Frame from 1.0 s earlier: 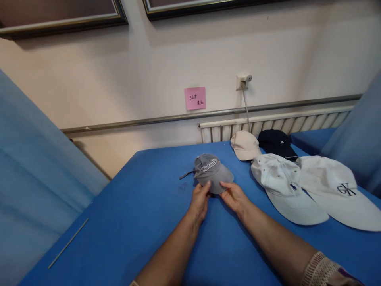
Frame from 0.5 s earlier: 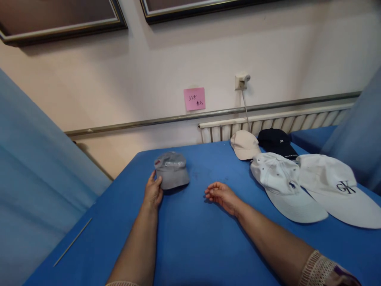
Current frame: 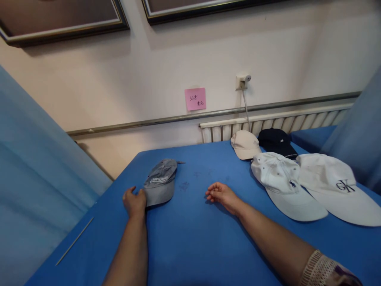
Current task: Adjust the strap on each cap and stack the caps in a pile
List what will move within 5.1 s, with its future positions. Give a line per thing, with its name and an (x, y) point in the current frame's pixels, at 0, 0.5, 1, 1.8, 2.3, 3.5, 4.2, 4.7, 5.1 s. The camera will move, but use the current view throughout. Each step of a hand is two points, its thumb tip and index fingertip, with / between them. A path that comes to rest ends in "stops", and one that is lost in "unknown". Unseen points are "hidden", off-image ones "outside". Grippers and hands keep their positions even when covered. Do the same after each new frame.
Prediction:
gray cap with white lettering: (168, 176) (160, 183) stops
pale blue cap with small dark logo: (284, 184) (284, 184) (274, 184) (221, 183) (225, 178) (227, 177) (227, 178) (223, 185) (221, 185)
right hand: (209, 193)/(210, 190) (298, 223)/(303, 215) (296, 204)/(297, 195) (213, 213)/(203, 205) (216, 203)/(211, 197) (213, 200)/(212, 194) (214, 203)/(211, 201) (241, 174)/(243, 167) (246, 171)/(247, 172)

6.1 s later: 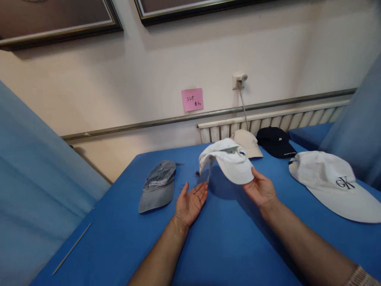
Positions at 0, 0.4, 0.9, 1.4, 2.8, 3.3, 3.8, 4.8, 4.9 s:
pale blue cap with small dark logo: (227, 159) (206, 188) (191, 185) (211, 168) (160, 180) stops
white CK cap: (333, 183) (333, 183) (333, 183) (333, 183) (333, 183) (333, 183) (319, 170) (228, 173) (228, 173)
left hand: (190, 182)/(204, 183) (189, 181)/(196, 175) (170, 187)/(173, 174) (209, 191)/(212, 183) (219, 195)/(220, 189) (229, 201)/(233, 196) (230, 205)/(232, 196) (206, 188)/(207, 182) (212, 191)/(215, 186)
right hand: (248, 169)/(244, 161) (223, 193)/(220, 185) (218, 199)/(214, 194) (228, 185)/(226, 178) (257, 186)/(260, 181) outside (359, 204)/(363, 202) (225, 196)/(218, 187) (227, 193)/(221, 185)

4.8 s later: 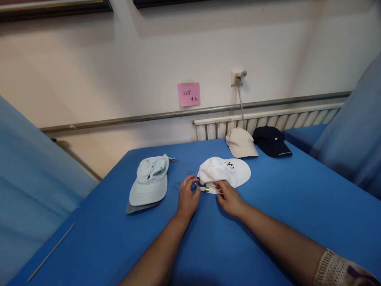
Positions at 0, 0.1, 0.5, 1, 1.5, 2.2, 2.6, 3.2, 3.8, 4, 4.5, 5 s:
white CK cap: (223, 172) (224, 172) (223, 172) (224, 172) (224, 172) (224, 173) (220, 178) (214, 175) (224, 162) (213, 172) (156, 151) (151, 175)
left hand: (201, 188)/(201, 181) (206, 191)/(210, 186) (210, 194)/(213, 193) (207, 187)/(208, 192) (208, 192)/(211, 188) (198, 186)/(199, 185) (190, 180)/(189, 182) (190, 181)/(191, 179) (209, 188)/(211, 185) (212, 189)/(212, 187) (153, 171)/(149, 167) (132, 188)/(118, 182)
right hand: (219, 196)/(213, 186) (222, 193)/(216, 184) (220, 195)/(214, 188) (213, 198)/(210, 189) (212, 194)/(209, 189) (215, 198)/(216, 196) (240, 171)/(242, 166) (241, 172)/(241, 173) (219, 187)/(218, 185) (210, 200)/(207, 195) (219, 190)/(216, 190) (233, 176)/(236, 172)

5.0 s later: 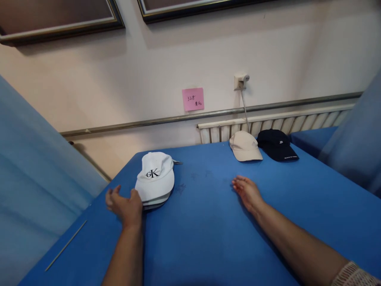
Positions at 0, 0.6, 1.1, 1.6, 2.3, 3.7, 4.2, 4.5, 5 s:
beige cap: (245, 146) (238, 147) (220, 170) (226, 173) (231, 176) stops
left hand: (138, 188)/(126, 182) (209, 198)/(209, 190) (191, 186)/(194, 186) (203, 189)/(206, 182) (212, 194)/(215, 189) (218, 198)/(213, 200) (218, 199)/(216, 196) (220, 201)/(220, 195) (214, 193)/(214, 185)
right hand: (235, 180)/(238, 175) (247, 162)/(249, 160) (251, 173)/(248, 170) (231, 190)/(222, 183) (221, 199)/(215, 189) (221, 197)/(215, 195) (225, 194)/(217, 192) (223, 195)/(217, 192) (223, 190)/(220, 191)

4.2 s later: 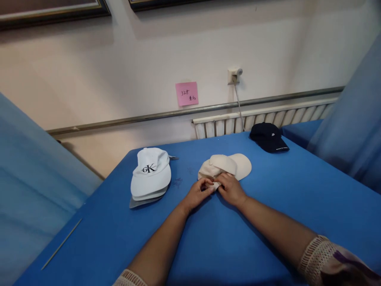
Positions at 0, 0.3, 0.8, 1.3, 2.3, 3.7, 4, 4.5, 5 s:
beige cap: (223, 167) (223, 167) (223, 166) (223, 167) (219, 174) (215, 162) (157, 140) (150, 164) (149, 167)
left hand: (214, 190)/(212, 187) (216, 192)/(215, 186) (210, 184)/(210, 177) (213, 189)/(211, 180) (206, 180)/(201, 174) (217, 182)/(215, 179) (148, 164)/(147, 162) (134, 190)/(133, 188) (177, 184)/(173, 183)
right hand: (220, 186)/(213, 184) (219, 186)/(212, 184) (219, 182)/(215, 182) (214, 191)/(211, 184) unknown

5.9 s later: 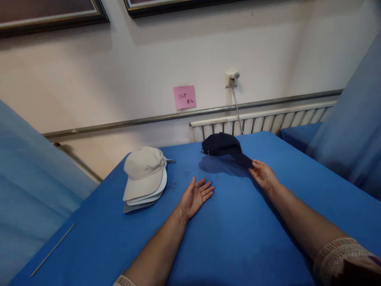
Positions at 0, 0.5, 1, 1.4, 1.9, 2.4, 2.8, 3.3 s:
dark navy cap: (225, 148) (222, 168) (223, 174) (224, 174) (225, 177) (225, 176) (224, 178) (221, 178)
left hand: (197, 177)/(207, 180) (193, 183)/(194, 181) (204, 190)/(204, 179) (211, 195)/(212, 189) (214, 198)/(211, 198) (208, 191)/(206, 192) (215, 199)/(215, 196) (212, 195)/(214, 193)
right hand: (251, 164)/(254, 162) (251, 170)/(253, 167) (217, 191)/(211, 185) (218, 195)/(212, 189) (218, 194)/(213, 190) (218, 190)/(215, 188) stops

